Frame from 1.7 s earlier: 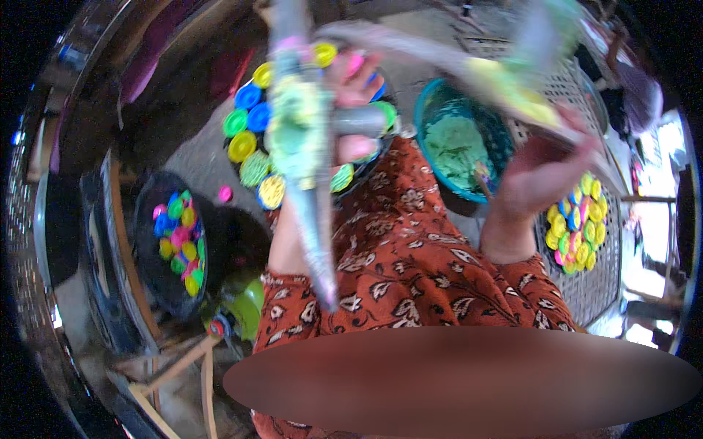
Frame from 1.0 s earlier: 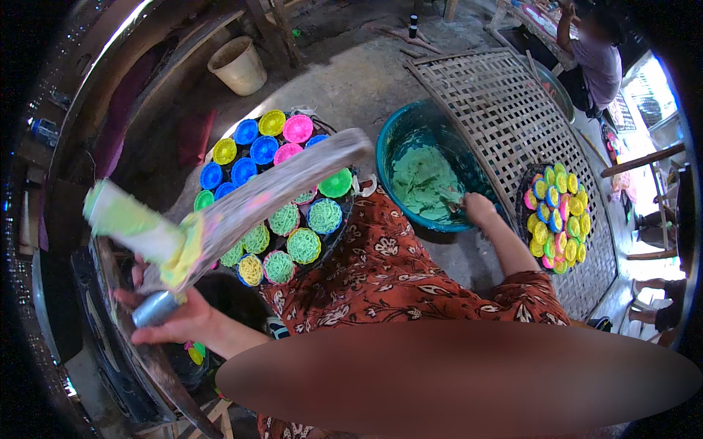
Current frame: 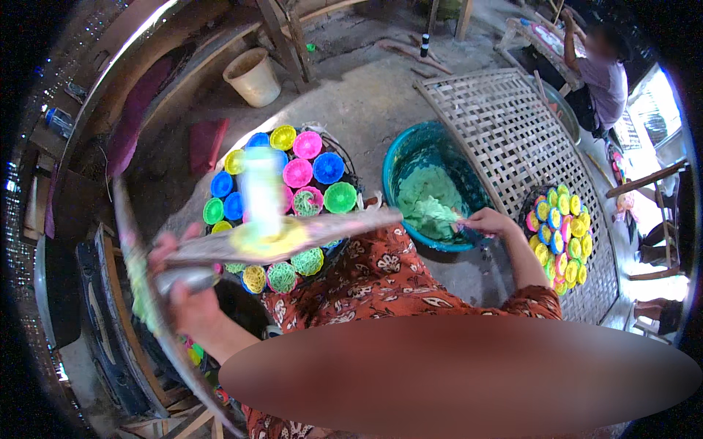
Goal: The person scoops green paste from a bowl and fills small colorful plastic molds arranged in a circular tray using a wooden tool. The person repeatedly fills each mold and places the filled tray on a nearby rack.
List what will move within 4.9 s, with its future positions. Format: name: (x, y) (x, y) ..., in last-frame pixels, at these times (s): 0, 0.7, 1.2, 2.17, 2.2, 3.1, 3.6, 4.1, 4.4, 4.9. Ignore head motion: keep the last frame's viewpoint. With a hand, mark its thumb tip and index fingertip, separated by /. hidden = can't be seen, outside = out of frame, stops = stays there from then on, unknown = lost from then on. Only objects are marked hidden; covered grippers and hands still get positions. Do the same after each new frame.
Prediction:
wooden press base with metal tube: (152, 294) (403, 172) (366, 149) (355, 150) (347, 146) (366, 127) (360, 124) (285, 125) (224, 156) (285, 207)
wooden press handle with white plunger: (269, 241) (355, 210) (397, 196) (388, 205) (385, 200) (389, 186) (389, 190) (356, 192) (359, 208) (349, 166)
paste-coated wooden spatula: (457, 221) (472, 150) (474, 163) (467, 169) (469, 158) (419, 167) (418, 174) (453, 153) hidden hidden
left hand: (175, 287)/(158, 244) (409, 180)/(403, 149) (381, 170)/(372, 135) (376, 165)/(370, 136) (372, 157)/(366, 130) (364, 123)/(363, 119) (365, 119)/(367, 116) (318, 141)/(309, 116) (268, 178)/(269, 147) (308, 225)/(299, 183)
right hand: (463, 223)/(468, 232) (496, 152)/(501, 133) (502, 163)/(515, 151) (493, 172)/(488, 155) (506, 161)/(503, 145) (448, 175)/(454, 165) (441, 181)/(443, 169) (470, 181)/(473, 172) (431, 211)/(385, 202) (355, 223)/(351, 109)

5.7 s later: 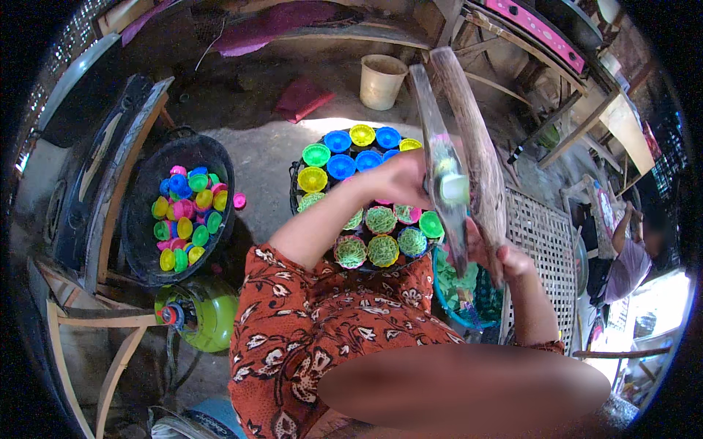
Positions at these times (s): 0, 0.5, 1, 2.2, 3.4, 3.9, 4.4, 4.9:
wooden press base with metal tube: (445, 184) (442, 192) (418, 189) (437, 183) (449, 209) (445, 211) (434, 206) (489, 211)
wooden press handle with white plunger: (480, 170) (476, 164) (440, 174) (466, 171) (463, 196) (455, 194) (450, 191) (524, 183)
left hand: (437, 192)/(450, 154) (363, 67)/(414, 65) (337, 95)/(375, 86) (365, 58)/(411, 51) (393, 112)/(414, 114) (384, 110)/(410, 115) (376, 89)/(417, 94) (477, 202)/(473, 187)
right hand: (509, 247)/(459, 219) (514, 202)/(470, 219) (476, 200)/(460, 226) (502, 209)/(470, 231) (495, 219)/(489, 241) (488, 225)/(488, 244) (480, 232)/(474, 246) (515, 180)/(537, 158)

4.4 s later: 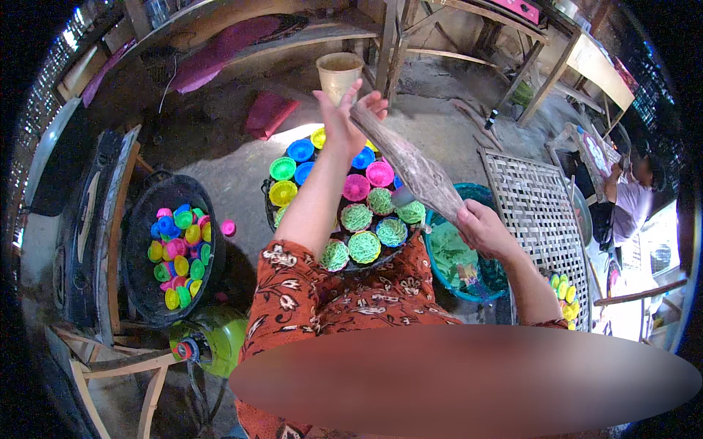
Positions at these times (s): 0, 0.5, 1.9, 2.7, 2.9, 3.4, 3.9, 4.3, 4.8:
wooden press base with metal tube: (406, 192) (464, 185) (173, 205) (185, 201) (241, 170) (460, 222) (451, 200) (436, 185) (452, 190)
wooden press handle with white plunger: (420, 173) (490, 149) (272, 187) (299, 221) (366, 218) hidden hidden hidden hidden
paste-coated wooden spatula: (469, 275) (469, 275) (470, 269) (472, 270) (479, 271) (543, 240) (548, 233) (545, 210) (538, 205)
left hand: (323, 90)/(366, 84) (449, 179)/(442, 164) (180, 208)/(187, 185) (184, 220)/(201, 188) (252, 195)/(266, 158) (467, 230)/(474, 205) (456, 217)/(459, 187) (440, 197)/(440, 169) (455, 202)/(454, 180)
right hand: (460, 208)/(459, 223) (479, 149)/(498, 119) (462, 273)/(468, 269) (462, 276)/(470, 282) (479, 278)/(481, 287) (560, 256)/(547, 241) (513, 226)/(506, 211) (567, 222)/(576, 215) (507, 211)/(511, 205)

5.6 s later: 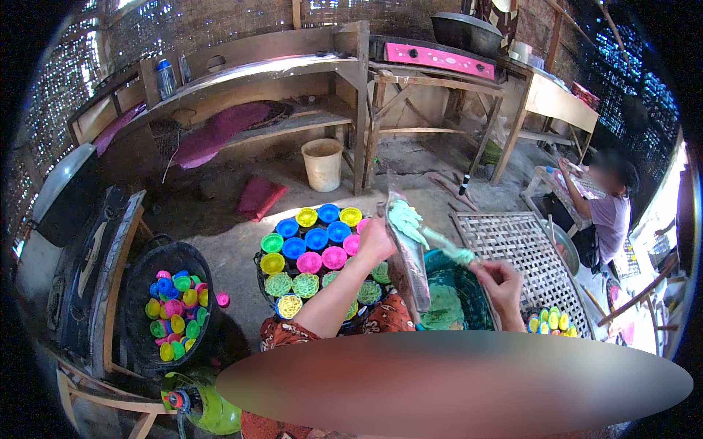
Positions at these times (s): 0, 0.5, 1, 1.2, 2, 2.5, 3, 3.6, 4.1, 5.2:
wooden press base with metal tube: (404, 230) (414, 237) (369, 213) (344, 204) (358, 273) (359, 272) (316, 307) (216, 360) (238, 347) (235, 350)
wooden press handle with white plunger: hidden (427, 275) (400, 274) (411, 272) (417, 251) (392, 238) (331, 275) (188, 356) (207, 342) (192, 351)
paste-coated wooden spatula: (461, 256) (459, 239) (475, 269) hidden hidden hidden hidden hidden (449, 341) (449, 341)
round tray of colorful molds: (324, 263) (324, 263) (324, 263) (324, 263) (324, 263) (324, 263) (324, 263) (327, 269) (329, 274) (324, 278)
left hand: (408, 228)/(407, 217) (418, 240)/(419, 230) (382, 214)/(384, 205) (371, 227)/(375, 210) (369, 283)/(374, 260) (366, 286)/(365, 252) (327, 299)/(310, 271) (191, 331)/(206, 316) (224, 330)/(235, 312) (249, 348)/(241, 322)
right hand: (475, 266)/(479, 261) (472, 258)/(476, 254) (485, 287)/(491, 284) (463, 298)/(455, 284) (433, 242)/(409, 231) (399, 309)/(396, 252) (370, 297)/(359, 241) (388, 242)/(387, 250) (396, 292)/(391, 297) (393, 254)/(390, 260)

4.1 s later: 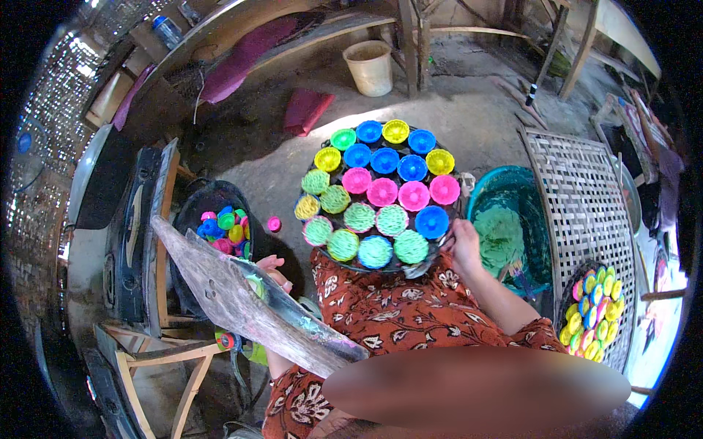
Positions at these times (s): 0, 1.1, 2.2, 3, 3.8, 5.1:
wooden press base with metal tube: (275, 296) (271, 301) hidden (438, 169) (447, 200) (433, 224)
wooden press handle with white plunger: (242, 296) (227, 309) (264, 272) (503, 152) (496, 186) (478, 201)
round tray of colorful molds: (379, 198) (376, 199) (365, 211) (369, 212) (374, 217) (366, 215)
left hand: (257, 284)/(271, 257) (284, 300)/(277, 268) (284, 273)/(276, 240) (329, 258)/(292, 209) (332, 256)/(293, 209) (336, 270)/(334, 259)
right hand: (455, 219)/(449, 224) (453, 173)/(450, 179) (446, 273)/(432, 242) (498, 276)/(463, 198) (501, 289)/(473, 222) (498, 309)/(463, 250)

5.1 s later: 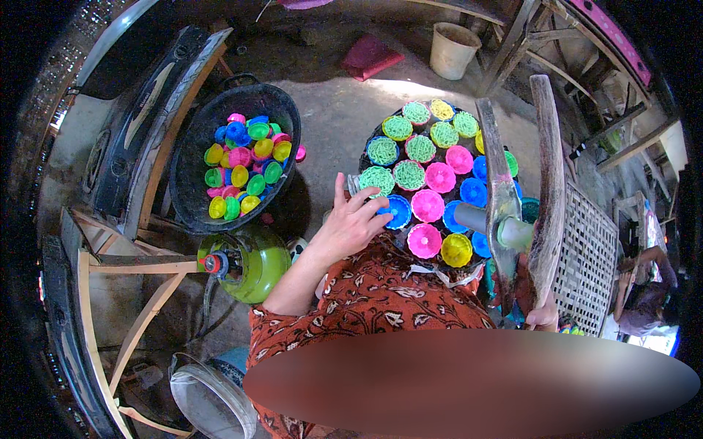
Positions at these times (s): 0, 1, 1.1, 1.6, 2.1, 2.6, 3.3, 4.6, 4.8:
wooden press base with metal tube: (500, 225) (470, 162) (472, 163) (452, 155) (454, 165) (459, 168) (447, 191) (437, 197) (444, 200)
wooden press handle with white plunger: (546, 225) (505, 139) (501, 142) (474, 134) (474, 150) (476, 152) (466, 178) (451, 176) (460, 180)
left hand: (381, 228)/(387, 217) (385, 47)/(435, 42) (382, 53)/(428, 47) (363, 52)/(403, 47) (366, 61)/(404, 61) (372, 59)/(413, 60) (366, 82)/(403, 78) (355, 85)/(388, 95) (363, 78)/(408, 80)
right hand: (530, 323)/(510, 260) (545, 165)/(506, 191) (542, 165)/(508, 191) (515, 162)/(496, 181) (510, 178)/(500, 204) (514, 187)/(504, 213) (510, 205)/(497, 236) (497, 213)/(492, 226) (511, 219)/(498, 231)

